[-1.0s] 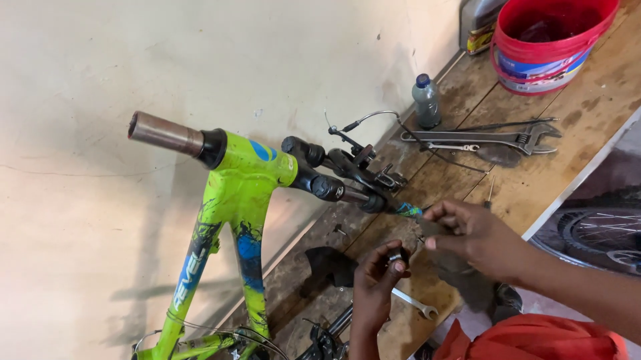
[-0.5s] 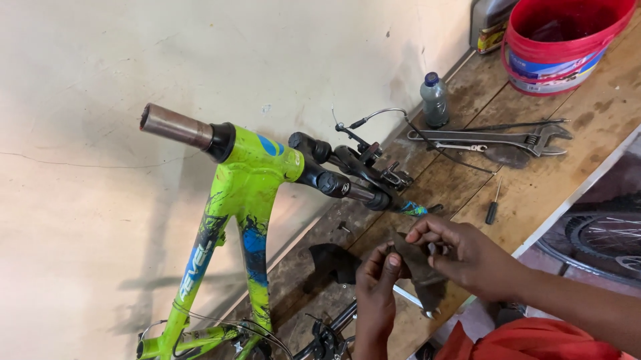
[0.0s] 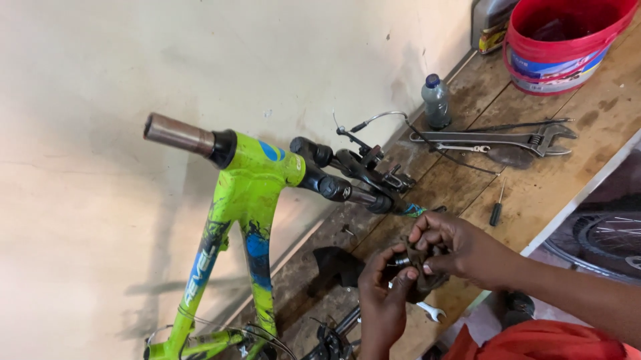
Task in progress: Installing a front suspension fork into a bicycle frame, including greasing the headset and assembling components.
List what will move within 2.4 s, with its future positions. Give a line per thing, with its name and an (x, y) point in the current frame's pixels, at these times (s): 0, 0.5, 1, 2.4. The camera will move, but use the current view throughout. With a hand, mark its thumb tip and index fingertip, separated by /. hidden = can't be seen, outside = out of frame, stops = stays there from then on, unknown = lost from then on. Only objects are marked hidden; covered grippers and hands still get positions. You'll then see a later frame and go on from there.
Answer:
left hand: (412, 266)/(405, 248) (402, 269)/(407, 252) (401, 266)/(389, 246) (399, 264)/(391, 244)
right hand: (422, 266)/(414, 246) (416, 263)/(414, 241) (407, 260)/(415, 239) (410, 254)/(418, 236)

